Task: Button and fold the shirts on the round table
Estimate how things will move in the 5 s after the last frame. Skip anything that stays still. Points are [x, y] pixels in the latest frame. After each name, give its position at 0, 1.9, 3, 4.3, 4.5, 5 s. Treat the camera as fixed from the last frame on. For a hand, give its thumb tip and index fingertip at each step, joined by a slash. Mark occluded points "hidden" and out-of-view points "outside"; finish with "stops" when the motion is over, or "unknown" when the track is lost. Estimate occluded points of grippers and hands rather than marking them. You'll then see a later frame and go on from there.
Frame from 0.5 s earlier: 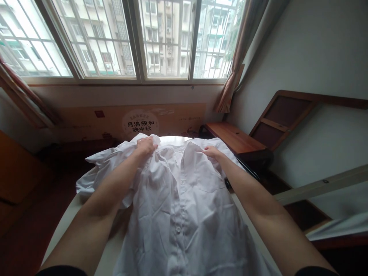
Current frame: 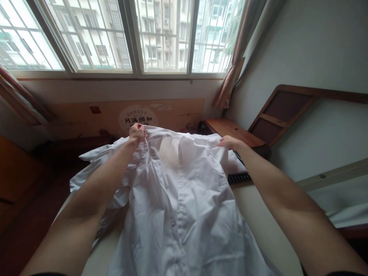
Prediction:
white button-up shirt: [182, 199] [179, 193] [181, 198] [180, 213] [180, 213] [181, 227]
left hand: [144, 126]/[145, 127] [156, 121]/[152, 125] [156, 142]/[162, 143] outside/[160, 251] outside outside

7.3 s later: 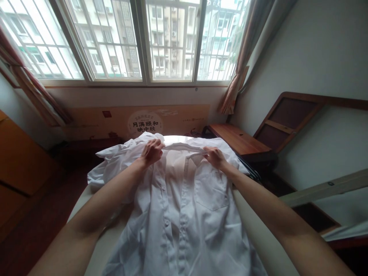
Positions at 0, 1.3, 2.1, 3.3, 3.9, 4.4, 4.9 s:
white button-up shirt: [180, 202] [182, 201] [182, 198] [183, 223] [183, 217] stops
left hand: [160, 149]/[164, 148] [170, 146]/[165, 144] [173, 140]/[172, 131] unknown
right hand: [204, 155]/[203, 154] [202, 148]/[201, 146] [196, 142]/[198, 137] outside [183, 186]/[183, 173] [193, 151]/[193, 143] [190, 155]/[190, 151]

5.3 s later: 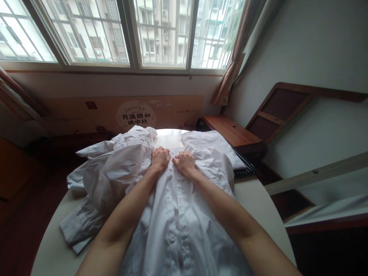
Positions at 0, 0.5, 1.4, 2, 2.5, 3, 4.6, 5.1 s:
left hand: [170, 155]/[169, 152] [170, 154]/[168, 154] [171, 157]/[173, 155] [172, 156]/[172, 155] [169, 156]/[171, 155] [170, 156]/[171, 154] [164, 145]/[163, 138] [168, 150]/[166, 147]
right hand: [174, 158]/[179, 157] [178, 156]/[177, 157] [174, 155]/[172, 155] [175, 156]/[172, 155] [174, 157]/[171, 155] [175, 156]/[171, 154] [186, 142]/[190, 139] [192, 143]/[192, 141]

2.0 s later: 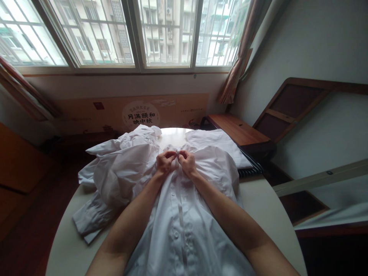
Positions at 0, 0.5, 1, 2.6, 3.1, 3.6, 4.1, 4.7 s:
white button-up shirt: [181, 211] [181, 211] [181, 211] [182, 209] [183, 206] [181, 200] [181, 205] [181, 221]
left hand: [176, 155]/[176, 154] [173, 154]/[175, 154] [175, 155]/[175, 153] [169, 144]/[167, 137] [172, 149]/[170, 146] [169, 136]/[165, 132] [179, 176]/[179, 166] [173, 173]/[173, 177]
right hand: [179, 155]/[177, 154] [178, 155]/[176, 154] [179, 154]/[176, 153] [191, 141]/[194, 138] [196, 142]/[196, 140] [194, 132]/[197, 134] [183, 170]/[183, 157] [182, 170]/[185, 169]

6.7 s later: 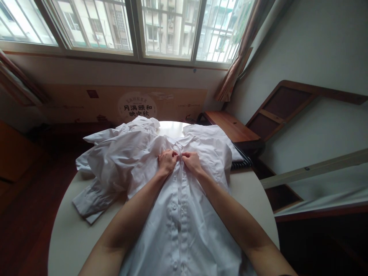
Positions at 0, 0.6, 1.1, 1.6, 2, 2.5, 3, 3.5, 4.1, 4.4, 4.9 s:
white button-up shirt: [179, 200] [180, 201] [180, 201] [179, 201] [179, 201] [179, 202] [179, 204] [181, 205] stops
left hand: [178, 156]/[177, 157] [178, 156]/[176, 158] [177, 154]/[177, 158] [175, 154]/[176, 157] [177, 154]/[176, 158] [175, 154]/[176, 157] [177, 158]/[181, 157] [173, 161]/[174, 153] [177, 186]/[176, 168] [178, 191]/[179, 170] [178, 176]/[178, 177]
right hand: [182, 158]/[178, 156] [183, 157]/[177, 156] [179, 156]/[177, 157] [178, 158]/[178, 159] [179, 157]/[178, 159] [176, 155]/[177, 158] [193, 175]/[193, 163] [218, 157]/[218, 157] [179, 189]/[180, 171] [182, 201]/[182, 181] [182, 179]/[184, 176]

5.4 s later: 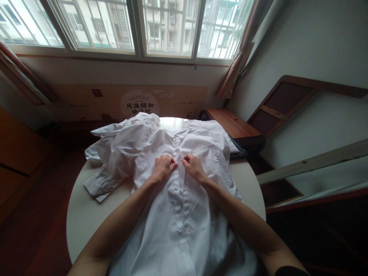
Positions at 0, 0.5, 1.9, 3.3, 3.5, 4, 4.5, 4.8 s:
right hand: [182, 160]/[182, 163] [181, 162]/[179, 163] [179, 165]/[179, 167] [180, 162]/[179, 164] [180, 162]/[179, 163] [182, 160]/[181, 161] [195, 168]/[194, 157] [206, 142]/[210, 133]

